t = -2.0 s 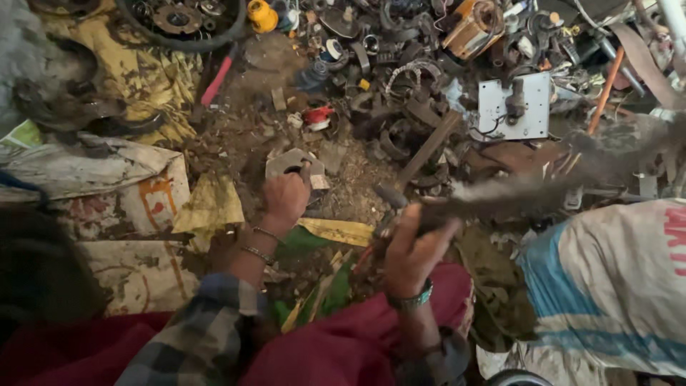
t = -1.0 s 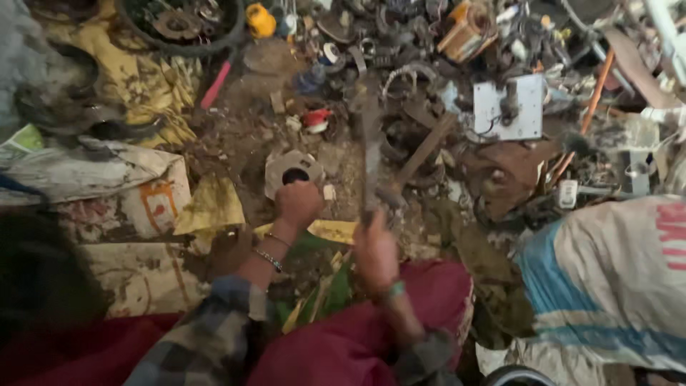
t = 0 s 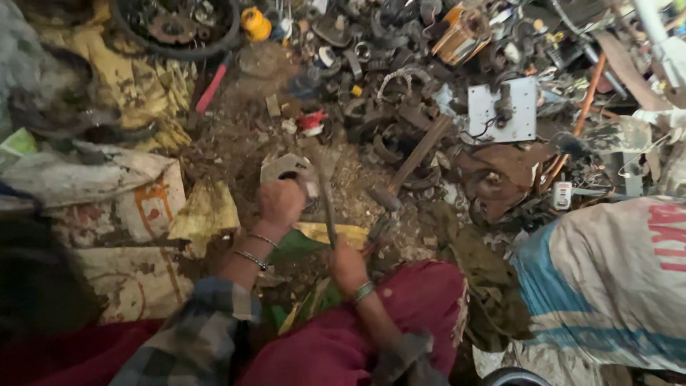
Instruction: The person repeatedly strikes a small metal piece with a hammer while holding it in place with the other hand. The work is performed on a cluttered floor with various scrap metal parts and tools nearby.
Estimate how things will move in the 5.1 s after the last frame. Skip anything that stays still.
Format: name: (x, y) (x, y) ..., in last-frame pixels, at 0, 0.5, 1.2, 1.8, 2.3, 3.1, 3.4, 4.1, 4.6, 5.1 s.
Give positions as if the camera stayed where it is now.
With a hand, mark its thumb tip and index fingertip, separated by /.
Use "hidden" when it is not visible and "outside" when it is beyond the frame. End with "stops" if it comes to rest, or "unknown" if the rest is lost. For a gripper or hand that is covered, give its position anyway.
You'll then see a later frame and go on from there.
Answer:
curved machete-like blade: (327, 202) (398, 162) (323, 206) (340, 200) (318, 191) (421, 151) (321, 196) (363, 180) (328, 198) (322, 199)
left hand: (302, 188)/(295, 199) (303, 178)/(290, 196) (291, 174)/(280, 190) (288, 166)/(277, 190) (294, 173)/(280, 194) (295, 176)/(279, 204) (301, 176)/(282, 204) (298, 175)/(280, 202) (296, 177)/(281, 198) (301, 182)/(284, 210)
right hand: (330, 241)/(339, 231) (350, 226)/(359, 223) (324, 251)/(330, 243) (331, 246)/(340, 239) (324, 249)/(331, 237) (373, 229)/(391, 214) (328, 250)/(340, 235) (343, 242)/(362, 218) (322, 237)/(332, 222) (334, 244)/(338, 238)

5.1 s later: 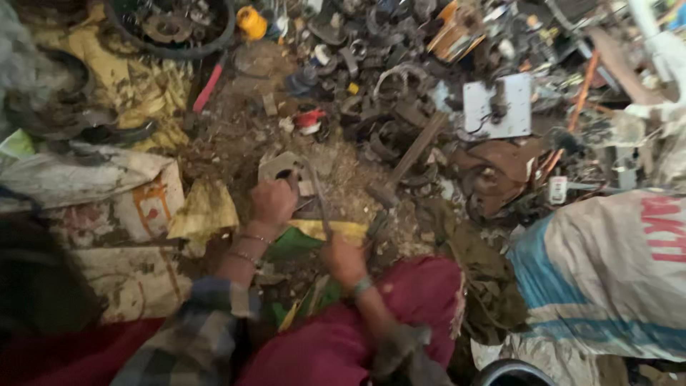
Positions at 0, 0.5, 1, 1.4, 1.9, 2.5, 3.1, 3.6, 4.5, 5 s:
curved machete-like blade: (319, 197) (405, 159) (494, 206) (421, 149) (362, 147) (379, 145) (415, 144) (345, 196) (339, 195) (330, 179)
left hand: (299, 181)/(281, 209) (297, 177)/(284, 199) (296, 178)/(281, 204) (299, 177)/(284, 198) (290, 195)/(283, 203) (298, 175)/(282, 198) (288, 180)/(278, 188) (278, 168)/(267, 189) (303, 200)/(288, 195) (297, 211)/(299, 200)
right hand: (332, 242)/(336, 236) (348, 226)/(358, 215) (366, 222)/(380, 211) (366, 227)/(381, 216) (347, 229)/(357, 222) (352, 223)/(368, 215) (366, 219)/(382, 205) (334, 246)/(341, 243) (331, 235)/(337, 230) (327, 234)/(333, 230)

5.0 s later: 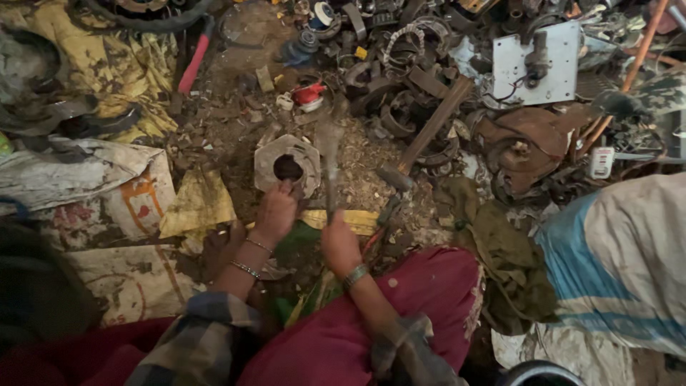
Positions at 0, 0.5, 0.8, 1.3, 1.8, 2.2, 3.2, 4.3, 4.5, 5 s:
curved machete-like blade: (330, 166) (317, 167) (369, 156) (317, 169) (313, 163) (314, 163) (319, 169) (344, 167) (350, 169) (342, 169)
small curved metal piece: (297, 189) (300, 178) (300, 179) (298, 174) (298, 176) (298, 177) (299, 179) (299, 179) (301, 166) (304, 166)
left hand: (295, 202)/(298, 189) (298, 199)/(295, 199) (309, 204)/(300, 203) (297, 198)/(296, 200) (300, 194)/(299, 195) (299, 194)/(297, 197) (304, 198)/(301, 199) (297, 195)/(295, 194) (308, 180)/(295, 176) (293, 161)/(284, 166)
right hand: (327, 226)/(335, 221) (328, 217)/(336, 210) (332, 225)/(341, 210) (328, 217)/(335, 212) (327, 210)/(334, 206) (325, 211)/(333, 205) (330, 221)/(336, 217) (339, 223)/(349, 218) (340, 223)/(349, 220) (338, 229)/(347, 226)

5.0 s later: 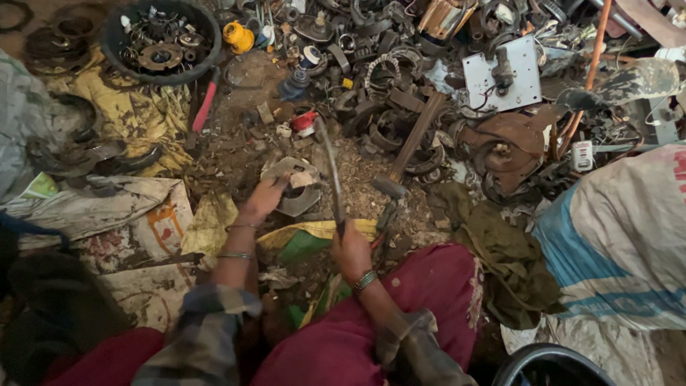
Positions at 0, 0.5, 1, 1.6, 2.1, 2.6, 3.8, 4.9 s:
curved machete-like blade: (333, 177) (310, 188) (311, 191) (318, 197) (322, 201) (326, 197) (422, 171) (444, 174)
left hand: (288, 174)/(281, 182) (281, 173)/(279, 199) (287, 178)/(281, 198) (290, 175)/(283, 191) (293, 178)/(288, 190) (301, 185)/(290, 194) (295, 174)/(286, 191) (296, 171)/(287, 192)
right hand: (335, 232)/(343, 230) (323, 243)/(330, 235) (325, 246)/(339, 233) (327, 250)/(337, 236) (326, 251)/(339, 236) (330, 240)/(339, 232) (363, 228)/(372, 222) (359, 226)/(365, 221)

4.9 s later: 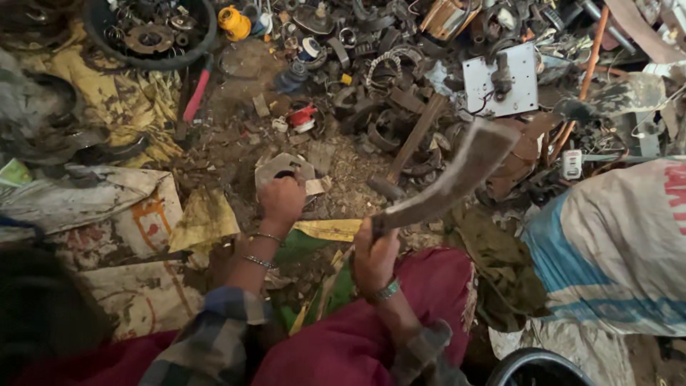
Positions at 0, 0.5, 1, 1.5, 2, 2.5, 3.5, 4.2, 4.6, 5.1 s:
curved machete-like blade: (450, 180) (443, 167) (434, 181) (458, 192) (424, 152) (416, 156) (414, 162) (374, 162) (493, 190) (467, 169)
small curved metal piece: (313, 187) (299, 185) (304, 186) (306, 189) (302, 185) (306, 189) stops
left hand: (299, 171)/(289, 192) (280, 171)/(273, 192) (286, 173)/(279, 194) (289, 177)/(281, 199) (284, 174)/(279, 193) (292, 180)/(281, 198) (296, 180)/(283, 203) (296, 177)/(282, 200) (295, 175)/(285, 195) (293, 175)/(282, 201)
right hand: (363, 229)/(369, 224) (369, 221)/(378, 215) (355, 236)/(363, 232) (366, 231)/(372, 226) (372, 221)/(384, 212) (363, 225)/(371, 221) (364, 228)/(374, 225) (347, 234)/(352, 229) (372, 221)/(381, 212) (372, 218)/(378, 213)

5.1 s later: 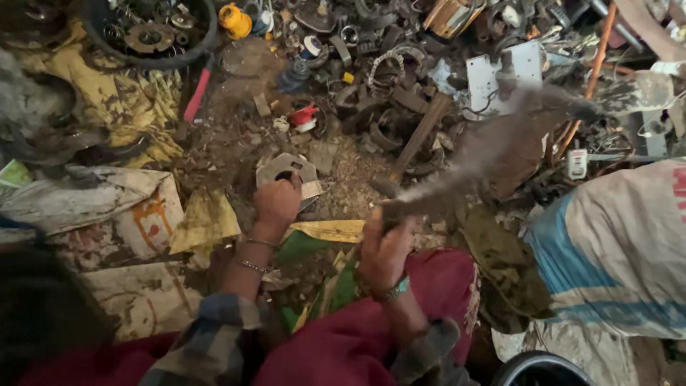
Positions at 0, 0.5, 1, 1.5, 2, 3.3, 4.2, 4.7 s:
curved machete-like blade: (472, 172) (446, 160) (403, 139) (382, 143) (370, 151) (430, 185) (408, 145) (328, 181)
right hand: (375, 221)/(380, 216) (375, 223)/(385, 214) (368, 219)/(377, 212) (360, 222)/(376, 208) (354, 226)/(370, 216) (354, 223)/(363, 217) (364, 220)/(379, 211) (335, 240)/(344, 232)

